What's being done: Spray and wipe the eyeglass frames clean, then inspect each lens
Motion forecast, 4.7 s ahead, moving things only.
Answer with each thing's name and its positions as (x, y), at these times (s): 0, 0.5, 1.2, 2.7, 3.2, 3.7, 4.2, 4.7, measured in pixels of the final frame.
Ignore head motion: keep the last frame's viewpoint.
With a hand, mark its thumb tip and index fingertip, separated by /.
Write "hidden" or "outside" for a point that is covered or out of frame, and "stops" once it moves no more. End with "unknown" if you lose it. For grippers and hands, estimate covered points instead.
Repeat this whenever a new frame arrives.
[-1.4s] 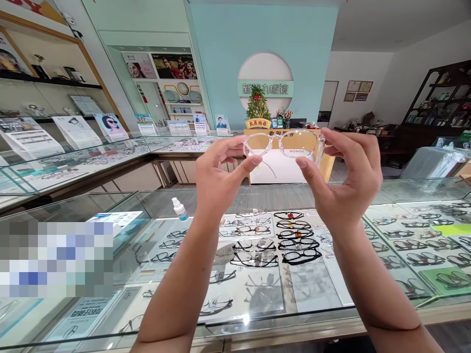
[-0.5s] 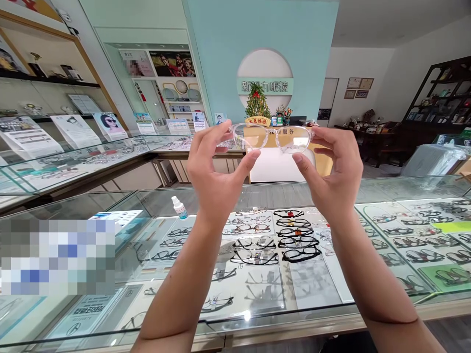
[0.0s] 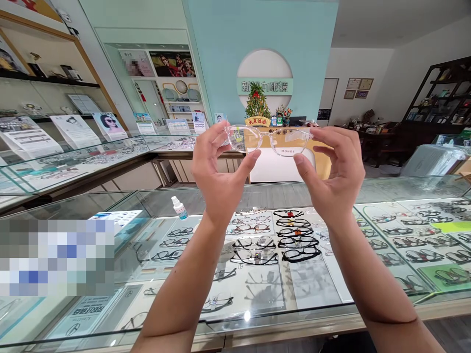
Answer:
clear eyeglass frames: (268, 139) (274, 141) (275, 144) (272, 144) (286, 148) (293, 143) (314, 180) (316, 212)
left hand: (262, 155)/(230, 121) (268, 160)/(233, 126) (269, 159)/(236, 126) (269, 148)/(236, 129) (262, 144)/(271, 150) (278, 152)/(285, 171) (277, 185)/(268, 184) (286, 216)/(281, 205)
right hand: (299, 156)/(306, 129) (315, 142)/(307, 134) (317, 140)/(304, 138) (318, 138)/(312, 149) (284, 165)/(280, 157) (288, 164)/(287, 163) (318, 190)/(320, 187) (328, 211)/(323, 210)

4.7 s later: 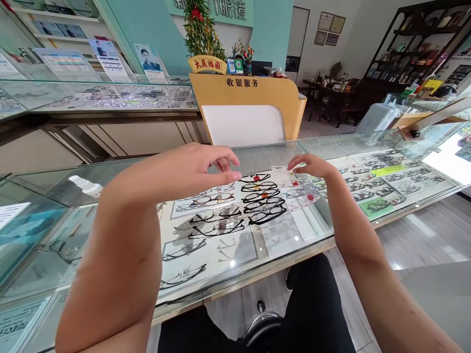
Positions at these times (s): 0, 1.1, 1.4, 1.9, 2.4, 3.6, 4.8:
clear eyeglass frames: hidden hidden hidden hidden hidden (279, 154) (235, 174)
left hand: (242, 184)/(236, 171) (245, 183)/(240, 179) (244, 182)/(238, 178) (243, 184)/(238, 180) (243, 183)/(238, 179) (233, 147)/(231, 153) (230, 184)/(237, 185)
right hand: (293, 172)/(289, 172) (296, 175)/(291, 178) (296, 176)/(292, 179) (298, 176)/(291, 175) (301, 175)/(296, 176) (284, 158)/(278, 156) (238, 167)/(245, 180)

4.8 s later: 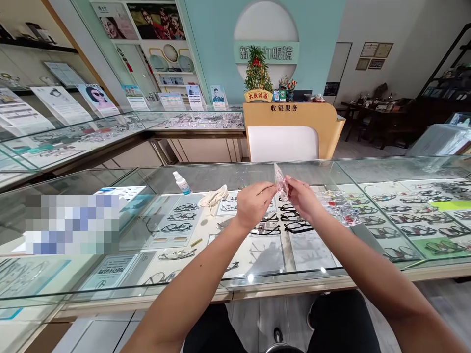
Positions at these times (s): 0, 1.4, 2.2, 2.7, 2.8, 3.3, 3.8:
clear eyeglass frames: (280, 181) (285, 177) (297, 172) (316, 158) (314, 159) (301, 168) (296, 170)
small spray bottle with white cap: (182, 183) (182, 183) (182, 183) (182, 183) (182, 183) (181, 181) (226, 172)
left hand: (276, 189)/(279, 192) (265, 181)/(260, 175) (288, 197)/(286, 200) (208, 167)/(191, 157) (190, 173)/(172, 166) (189, 183)/(183, 177) (205, 152)/(232, 175)
right hand: (285, 176)/(287, 188) (292, 173)/(293, 179) (299, 169)/(298, 171) (322, 155)/(318, 160) (320, 157)/(318, 162) (302, 168)/(305, 171) (296, 172)/(299, 176)

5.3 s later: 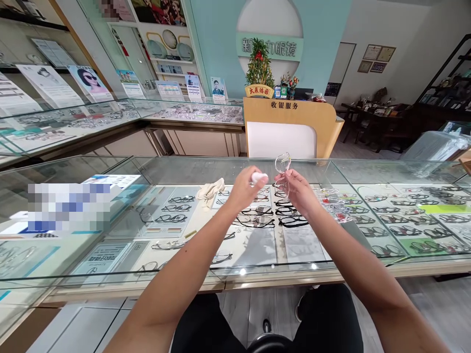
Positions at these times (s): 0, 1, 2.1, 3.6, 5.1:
small spray bottle with white cap: (258, 178) (183, 174) hidden (187, 176) (187, 176)
cream cleaning cloth: (211, 191) (211, 191) (223, 169) (281, 194) (283, 192)
left hand: (267, 176)/(260, 181) (191, 172)/(172, 167) (208, 146)/(209, 151) (291, 191)/(277, 194) (292, 191)/(282, 194)

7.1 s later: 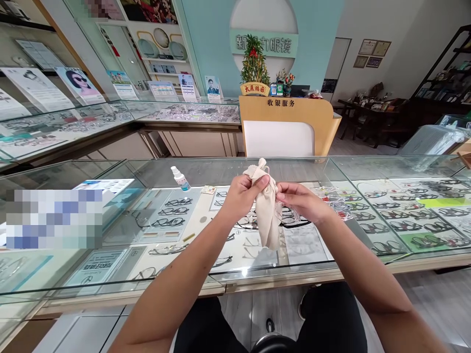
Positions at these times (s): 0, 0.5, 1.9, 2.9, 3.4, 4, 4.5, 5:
clear eyeglass frames: (272, 188) hidden (278, 182) (284, 172) (270, 180) (275, 172) (264, 45) (249, 80)
cream cleaning cloth: (266, 201) (269, 200) (247, 180) (219, 193) (203, 200) (203, 200) hidden hidden
left hand: (272, 177)/(263, 194) (281, 196)/(271, 190) (225, 150)/(230, 161) (230, 170)/(221, 161) (273, 188)/(266, 164) (268, 175)/(251, 153) (255, 71)/(182, 19) (249, 94)/(193, 65)
right hand: (276, 195)/(279, 201) (278, 194)/(280, 200) (284, 181)/(286, 189) (288, 173)/(288, 179) (280, 183)/(281, 191) (307, 163)/(301, 168) (304, 108)/(336, 18) (276, 114)/(294, 75)

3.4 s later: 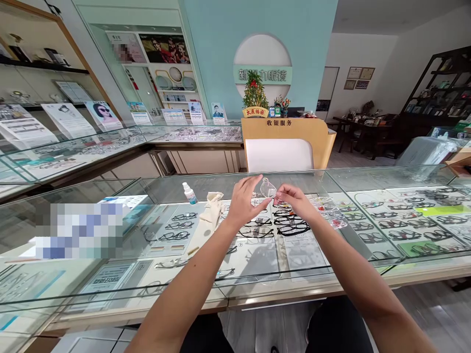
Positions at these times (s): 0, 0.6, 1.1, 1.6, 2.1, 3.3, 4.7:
clear eyeglass frames: (268, 191) (271, 184) (256, 106) (248, 122) (258, 122) (256, 126) (243, 127)
left hand: (270, 198)/(264, 177) (265, 186)/(251, 168) (251, 121)/(210, 98) (248, 130)/(212, 116) (249, 132)/(229, 118) (255, 139)/(229, 125) (249, 138)/(223, 109)
right hand: (275, 193)/(278, 200) (297, 175)/(293, 180) (284, 138)/(296, 91) (267, 142)/(278, 116) (276, 136)/(285, 117) (275, 137)/(276, 132) (263, 144)/(266, 153)

